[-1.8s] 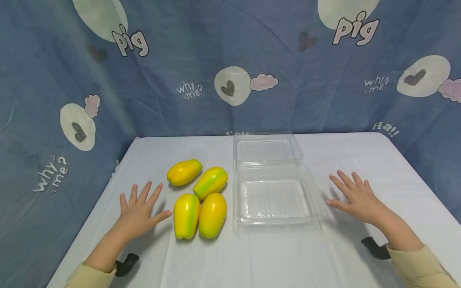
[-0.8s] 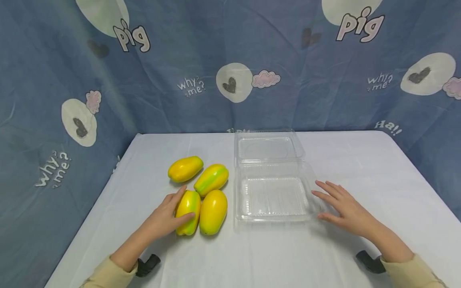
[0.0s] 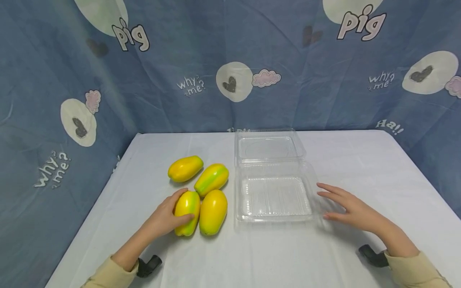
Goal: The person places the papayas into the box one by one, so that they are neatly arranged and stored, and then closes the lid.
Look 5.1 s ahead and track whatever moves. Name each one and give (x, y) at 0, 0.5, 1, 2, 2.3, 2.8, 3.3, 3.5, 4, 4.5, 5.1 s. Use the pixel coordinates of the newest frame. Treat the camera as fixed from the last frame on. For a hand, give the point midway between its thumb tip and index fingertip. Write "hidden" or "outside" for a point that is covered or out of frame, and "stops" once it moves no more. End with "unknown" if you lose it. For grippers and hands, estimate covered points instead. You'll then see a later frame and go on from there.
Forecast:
yellow-green papaya: (187, 213) (181, 200) (191, 180) (236, 152) (256, 151) (281, 158) (290, 164) (293, 167) (296, 173) (297, 174) (294, 177)
left hand: (185, 201) (178, 188) (189, 169) (236, 146) (253, 146) (277, 153) (287, 161) (289, 165) (292, 171) (291, 172) (289, 174)

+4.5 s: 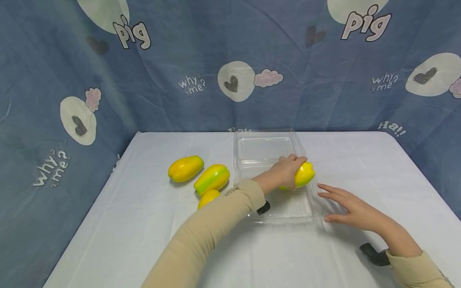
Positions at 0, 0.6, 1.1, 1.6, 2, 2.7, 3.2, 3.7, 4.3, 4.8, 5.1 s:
yellow-green papaya: (299, 175) (296, 178) (290, 183) (286, 183) stops
yellow-green papaya: (212, 179) (212, 179) (212, 179) (212, 179) (212, 179) (212, 179) (211, 177) (211, 176) (211, 174) (221, 162) (232, 161)
left hand: (293, 173) (291, 175) (290, 176) (285, 167) (259, 155) (217, 167) (211, 171) (210, 171) (211, 168) (220, 156) (231, 153)

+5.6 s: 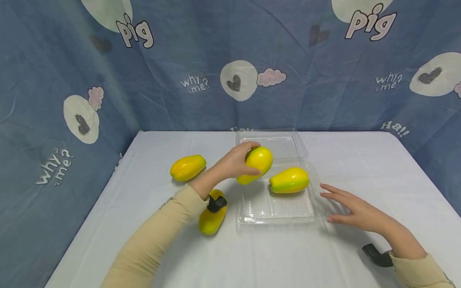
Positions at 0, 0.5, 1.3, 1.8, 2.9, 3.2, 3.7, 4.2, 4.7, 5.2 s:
yellow-green papaya: (255, 165) (262, 170) (265, 177) stops
left hand: (253, 158) (260, 165) (262, 174) (260, 174) (223, 168) (214, 175) (209, 187) (210, 201) (211, 204) (212, 206)

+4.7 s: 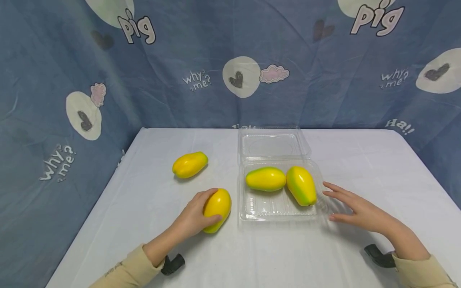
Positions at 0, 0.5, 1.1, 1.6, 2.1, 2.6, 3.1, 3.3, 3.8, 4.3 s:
yellow-green papaya: (217, 210) (218, 211) (225, 193) (251, 185) (272, 193) (271, 198) (269, 203) stops
left hand: (213, 202) (214, 203) (221, 189) (247, 185) (267, 193) (268, 198) (268, 202) (267, 202) (265, 201) (256, 196)

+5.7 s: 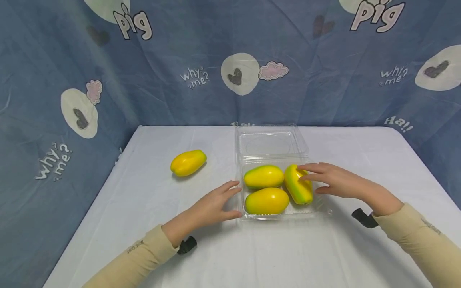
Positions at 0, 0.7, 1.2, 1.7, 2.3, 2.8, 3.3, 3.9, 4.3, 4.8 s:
yellow-green papaya: (298, 185) (297, 184) (298, 184) (296, 181) (296, 177) (294, 172) (294, 172) (296, 170) stops
right hand: (301, 188) (293, 184) (289, 184) (289, 183) (288, 181) (284, 173) (288, 171) (290, 166) (305, 161) (318, 172)

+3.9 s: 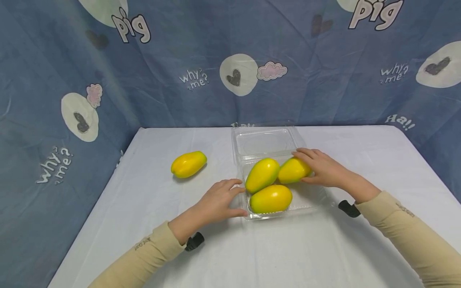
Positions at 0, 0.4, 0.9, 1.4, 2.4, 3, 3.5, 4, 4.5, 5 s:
yellow-green papaya: (189, 165) (189, 165) (189, 165) (192, 163) (195, 161) (220, 153) (255, 151) (293, 167) (311, 180) (314, 192)
left hand: (239, 201) (225, 184) (190, 160) (185, 160) (187, 159) (211, 150) (244, 149) (281, 163) (300, 177) (306, 185)
right hand: (290, 166) (305, 161) (318, 172) (319, 187) (319, 195) (318, 196) (319, 197) (319, 197) (319, 196) (319, 194)

